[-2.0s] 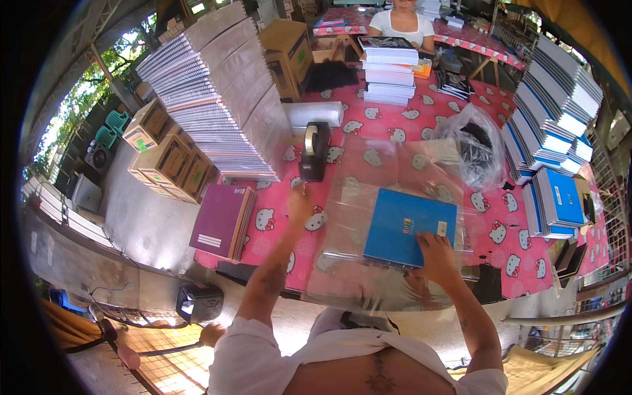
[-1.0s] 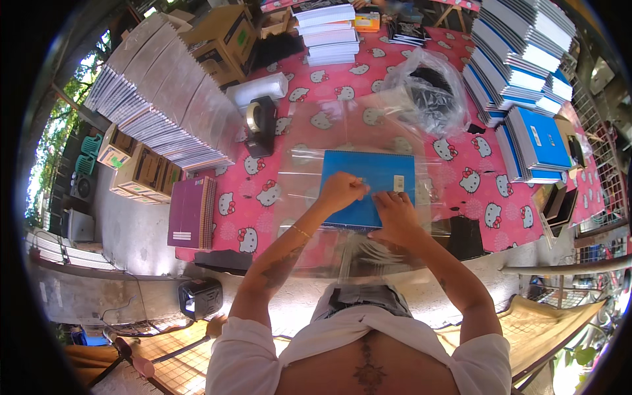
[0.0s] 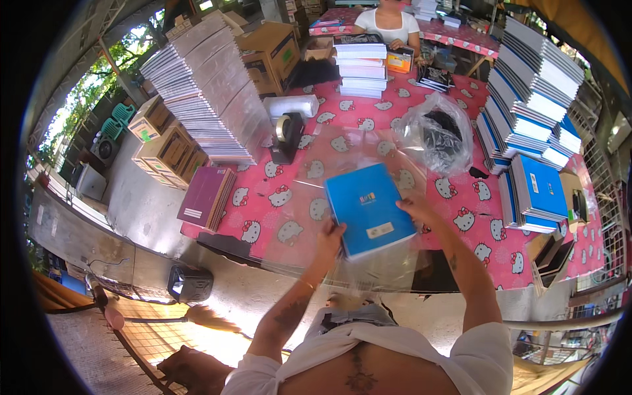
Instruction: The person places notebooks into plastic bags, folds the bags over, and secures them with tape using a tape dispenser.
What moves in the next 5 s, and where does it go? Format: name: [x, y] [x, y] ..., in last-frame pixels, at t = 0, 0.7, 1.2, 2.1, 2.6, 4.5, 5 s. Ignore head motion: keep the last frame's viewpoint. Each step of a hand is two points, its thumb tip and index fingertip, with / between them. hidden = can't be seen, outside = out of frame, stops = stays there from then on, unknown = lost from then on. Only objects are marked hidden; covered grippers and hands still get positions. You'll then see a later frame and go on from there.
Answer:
left hand: [345, 224]/[342, 218] [324, 285]/[326, 248] [330, 263]/[331, 251] [327, 243]/[326, 234] [348, 261]/[353, 249] [281, 145]/[282, 144] [309, 187]/[309, 184]
right hand: [395, 204]/[397, 203] [373, 296]/[386, 264] [379, 267]/[380, 253] [384, 256]/[386, 246] [370, 264]/[374, 250] [369, 244]/[386, 217] [368, 241]/[376, 223]

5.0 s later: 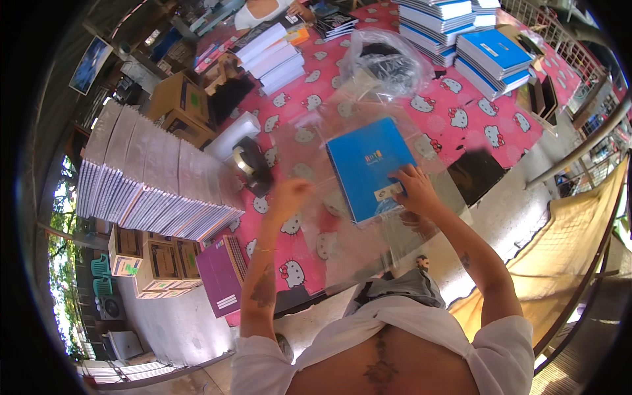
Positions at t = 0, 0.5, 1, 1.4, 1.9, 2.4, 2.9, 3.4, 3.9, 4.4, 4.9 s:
stack of notebooks with blue and purple covers: [373, 169] [373, 169] [375, 166] [360, 173] [322, 185] [389, 161] [379, 170] stops
clear plastic wrapping sheet: [372, 167] [373, 166] [371, 158] [355, 158] [311, 174] [381, 144] [349, 161] [351, 167] [373, 160] [377, 152] [376, 150]
left hand: [309, 193]/[307, 191] [374, 188]/[364, 179] [336, 168]/[327, 162] [353, 210]/[326, 200] [318, 219]/[280, 207] [278, 166]/[269, 159] [259, 185]/[261, 186] [288, 138]/[288, 128] [336, 121]/[342, 112] [366, 130]/[367, 122] [380, 145]/[380, 142]
right hand: [398, 197]/[393, 177] [395, 200]/[390, 188] [397, 146]/[398, 129] [384, 179]/[390, 139] [351, 168]/[338, 142] [418, 148]/[446, 65] [330, 165]/[318, 130] [317, 159]/[318, 123] [402, 186]/[401, 181] [425, 187]/[400, 146] [419, 193]/[393, 160]

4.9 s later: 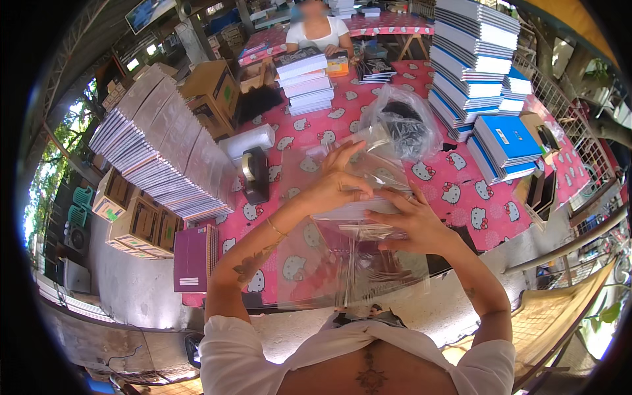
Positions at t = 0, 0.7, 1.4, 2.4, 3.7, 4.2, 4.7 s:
clear plastic wrapping sheet: [359, 201] [359, 200] [359, 199] [364, 206] [363, 208] [362, 209] [365, 214]
left hand: [365, 199]/[366, 196] [343, 193]/[342, 164] [333, 192]/[345, 169] [344, 205]/[349, 182] [344, 208]/[345, 182] [360, 176]/[361, 179] [254, 185]/[253, 188]
right hand: [383, 249]/[369, 215] [364, 168]/[365, 147] [371, 187]/[361, 158] [384, 207]/[382, 182] [379, 211]/[380, 191] [380, 195]/[378, 179] [387, 192]/[388, 179]

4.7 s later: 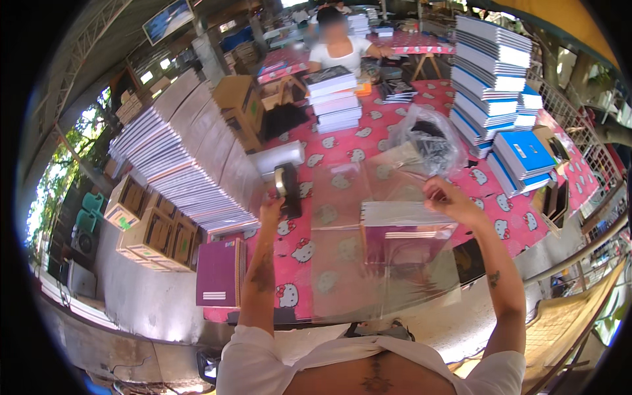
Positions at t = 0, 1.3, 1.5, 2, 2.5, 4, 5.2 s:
stack of notebooks with blue and purple covers: [405, 231] [401, 226] [403, 233] [255, 279] [220, 274] [213, 270] [213, 270]
stack of notebooks with blue cover: [523, 153] [523, 153] [523, 153] [523, 153] [523, 153] [522, 157] [383, 254]
clear plastic wrapping sheet: [405, 226] [400, 226] [403, 234] [256, 279] [221, 274] [213, 270] [213, 270]
left hand: [284, 201]/[282, 204] [375, 223]/[389, 215] [362, 247]/[362, 229] [229, 280]/[227, 274] [195, 274]/[196, 270] [468, 198]/[465, 177] [355, 271]/[337, 241]
right hand: [426, 205]/[425, 193] [434, 221]/[438, 185] [431, 254]/[435, 222] [278, 262]/[282, 254] [228, 269]/[239, 256] [541, 151]/[546, 156] [403, 258]/[413, 218]

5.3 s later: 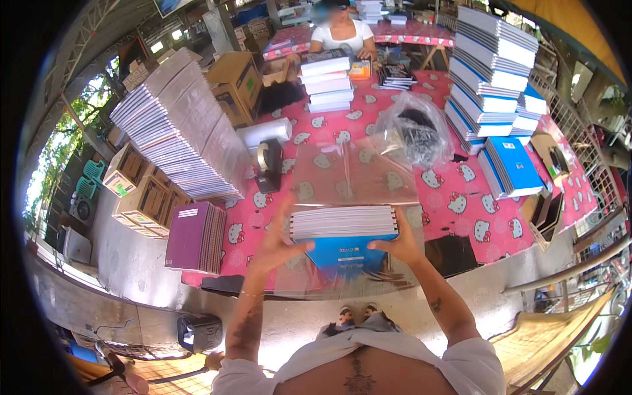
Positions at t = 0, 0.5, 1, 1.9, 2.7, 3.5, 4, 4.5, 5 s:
stack of notebooks with blue cover: [345, 235] [351, 236] [350, 205] [352, 199] stops
clear plastic wrapping sheet: [353, 209] [353, 209] [353, 209] [351, 219] [348, 210] [356, 193] [357, 191] [355, 193] [353, 186]
left hand: [317, 246]/[300, 200] [338, 250]/[329, 211] [323, 203]/[320, 204] [306, 286]/[303, 277] [284, 266]/[283, 263] [304, 198]/[305, 202] [303, 174]/[303, 173] [342, 148]/[340, 143] [340, 161]/[342, 160]
right hand: [366, 246]/[380, 207] [360, 243]/[368, 206] [387, 198]/[382, 208] [387, 284]/[387, 280] [400, 268]/[402, 261] [397, 196]/[395, 198] [327, 239]/[331, 215] stops

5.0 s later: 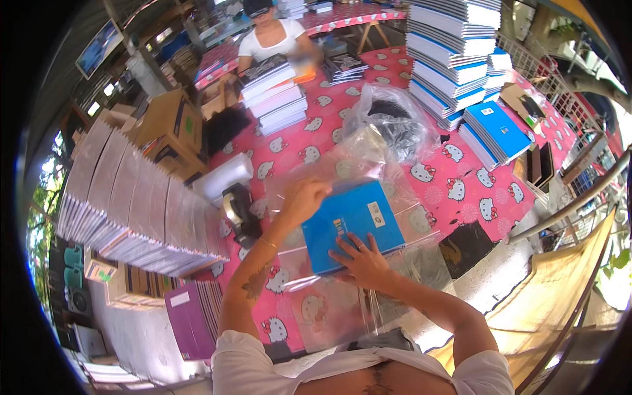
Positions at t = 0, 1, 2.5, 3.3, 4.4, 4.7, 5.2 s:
stack of notebooks with blue cover: [353, 226] [353, 226] [353, 226] [349, 227] [367, 238] stops
clear plastic wrapping sheet: [348, 210] [356, 210] [348, 229] [348, 226] [366, 236] [369, 245] [365, 246]
left hand: [327, 190]/[329, 188] [353, 232]/[351, 223] [318, 240]/[316, 242] [361, 257]/[362, 264] [353, 273]/[336, 251] [376, 320]/[356, 294] [351, 299]/[344, 290]
right hand: [340, 279]/[332, 253] [412, 170]/[411, 159] [372, 265]/[363, 236] [346, 195]/[345, 187] [407, 265]/[408, 238] [413, 306]/[411, 275] [411, 271]/[409, 262]

